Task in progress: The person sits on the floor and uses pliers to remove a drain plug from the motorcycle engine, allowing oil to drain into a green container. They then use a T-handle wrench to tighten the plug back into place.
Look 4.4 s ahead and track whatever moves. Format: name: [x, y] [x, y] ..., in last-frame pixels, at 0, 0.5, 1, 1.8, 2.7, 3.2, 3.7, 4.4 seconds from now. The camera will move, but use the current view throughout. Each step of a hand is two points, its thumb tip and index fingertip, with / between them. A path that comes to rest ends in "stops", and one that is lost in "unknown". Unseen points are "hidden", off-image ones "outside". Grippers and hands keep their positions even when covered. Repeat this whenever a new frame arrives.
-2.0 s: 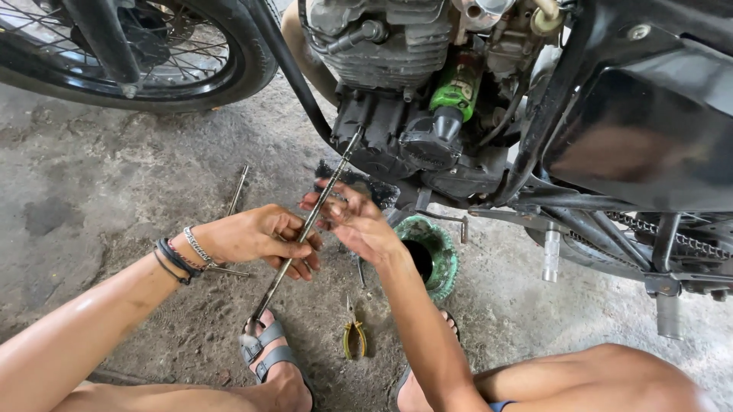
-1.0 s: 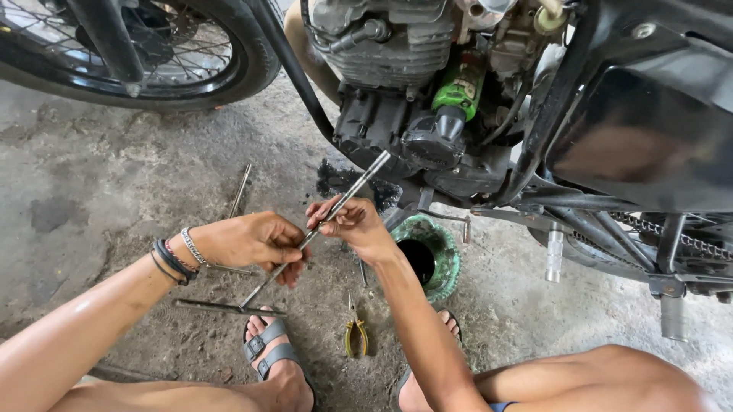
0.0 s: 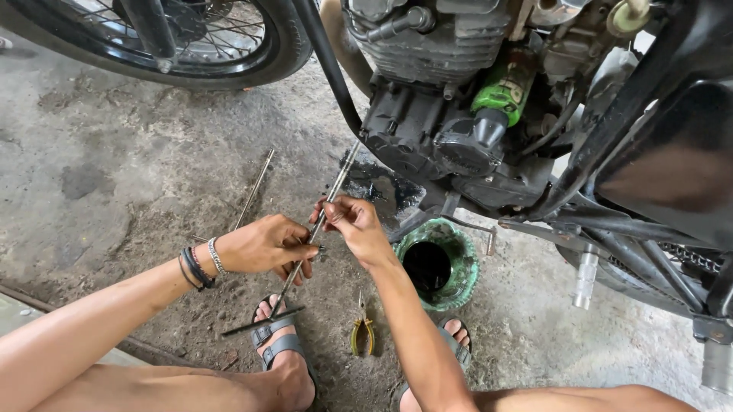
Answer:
left hand: [315, 253]/[305, 268] [310, 246]/[298, 258] [310, 244]/[296, 257] [310, 237]/[300, 249] [308, 252]/[313, 248] [304, 247]/[312, 241] [310, 241]/[309, 221] [310, 236]/[298, 211]
right hand: [323, 204]/[316, 208] [325, 193]/[320, 198] [328, 193]/[322, 195] [327, 192]/[320, 196] [330, 196]/[327, 192] [326, 196]/[323, 192] stops

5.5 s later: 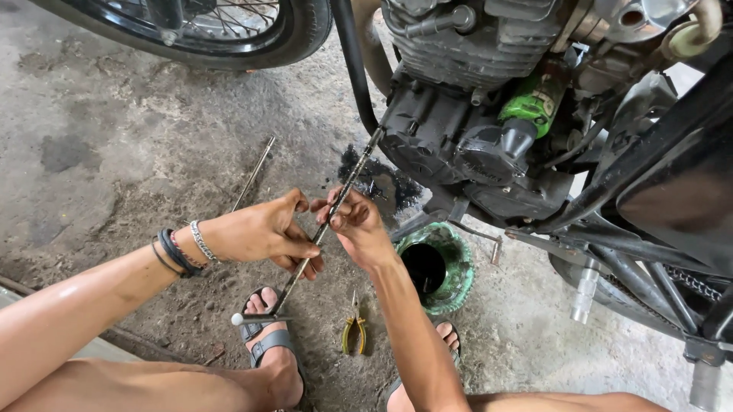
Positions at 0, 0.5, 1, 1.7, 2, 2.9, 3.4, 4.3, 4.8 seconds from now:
steel T-handle socket wrench: [320, 235] [317, 233] [322, 237] [324, 238] [323, 237] [324, 241] [328, 235] [335, 231] [342, 195]
left hand: [319, 254]/[313, 223] [314, 254]/[306, 223] [321, 251]/[310, 224] [329, 251]/[317, 222] [329, 251]/[316, 220] [324, 255]/[312, 221] [326, 251]/[319, 222] [315, 273]/[310, 254] [320, 241]/[298, 219]
right hand: [328, 220]/[330, 198] [323, 222]/[328, 202] [329, 222]/[331, 202] [332, 217]/[334, 196] [336, 217]/[336, 202] [342, 215]/[336, 195] [348, 213]/[346, 205] [358, 201]/[342, 206] [379, 153]/[370, 151]

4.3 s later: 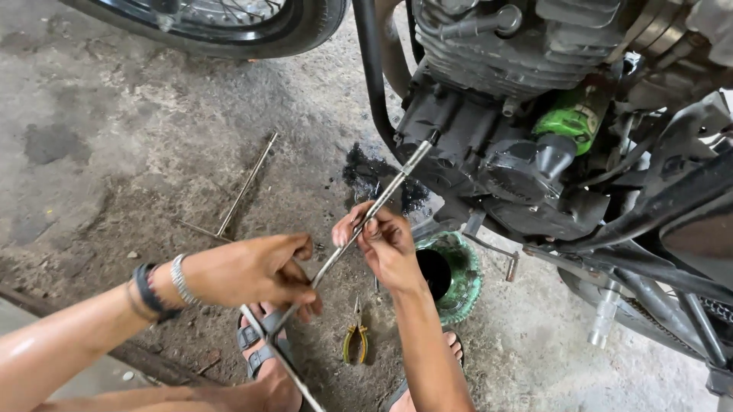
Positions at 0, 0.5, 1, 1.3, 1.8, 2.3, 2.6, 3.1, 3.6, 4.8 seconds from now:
steel T-handle socket wrench: [341, 248] [352, 210] [355, 217] [349, 214] [328, 202] [357, 272] [473, 347] [505, 342] [486, 335] [474, 325]
left hand: [318, 296]/[313, 272] [327, 265]/[301, 238] [353, 296]/[322, 242] [330, 321]/[327, 226] [260, 242]/[301, 230] [313, 234]/[308, 234] [378, 154]/[376, 158] [401, 139]/[385, 154] [400, 145]/[386, 164] [399, 143]/[383, 166]
right hand: [368, 216]/[349, 219] [393, 162]/[384, 160] [400, 152]/[393, 152] [392, 158]/[386, 157] [357, 183]/[350, 175] [355, 277]/[358, 294] [457, 371]/[442, 339] [507, 349]/[484, 338] [495, 338]/[488, 345] [483, 328]/[495, 340]

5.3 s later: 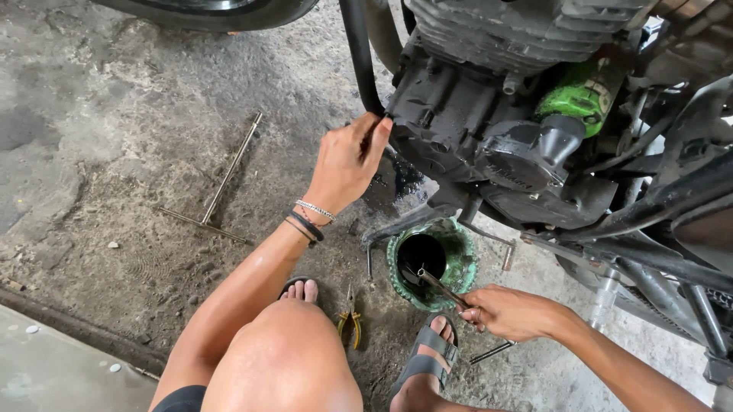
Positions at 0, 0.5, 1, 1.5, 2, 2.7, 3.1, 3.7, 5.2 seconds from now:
left hand: [388, 123]/[370, 151] [387, 125]/[376, 142] [383, 117]/[369, 146] [384, 120]/[368, 148] [388, 124]/[371, 145] [387, 128]/[368, 144] [382, 119]/[372, 148] [386, 124]/[368, 148] [417, 144]/[403, 148]
right hand: [476, 312]/[473, 318] [475, 312]/[484, 325] [470, 311]/[485, 324] [471, 312]/[482, 323] [470, 312]/[486, 321] [466, 312]/[486, 323] [457, 313]/[480, 325] stops

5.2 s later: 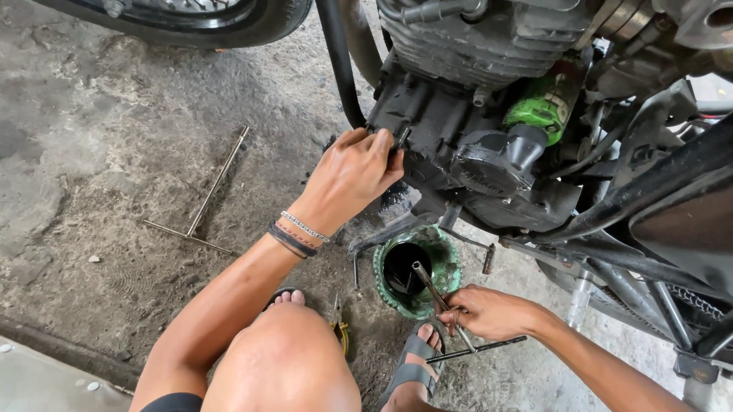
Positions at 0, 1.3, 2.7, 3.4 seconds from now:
steel T-handle socket wrench: [448, 311] [443, 309] [437, 305] [415, 282]
small dark engine bolt: [404, 136] hidden [326, 245] [326, 245]
left hand: [398, 151]/[385, 155] [330, 237]/[324, 234] [375, 142]/[351, 145] [350, 154]/[347, 192]
right hand: [445, 315]/[467, 325] [442, 309]/[456, 327] [431, 307]/[453, 318] [409, 279]/[404, 294]

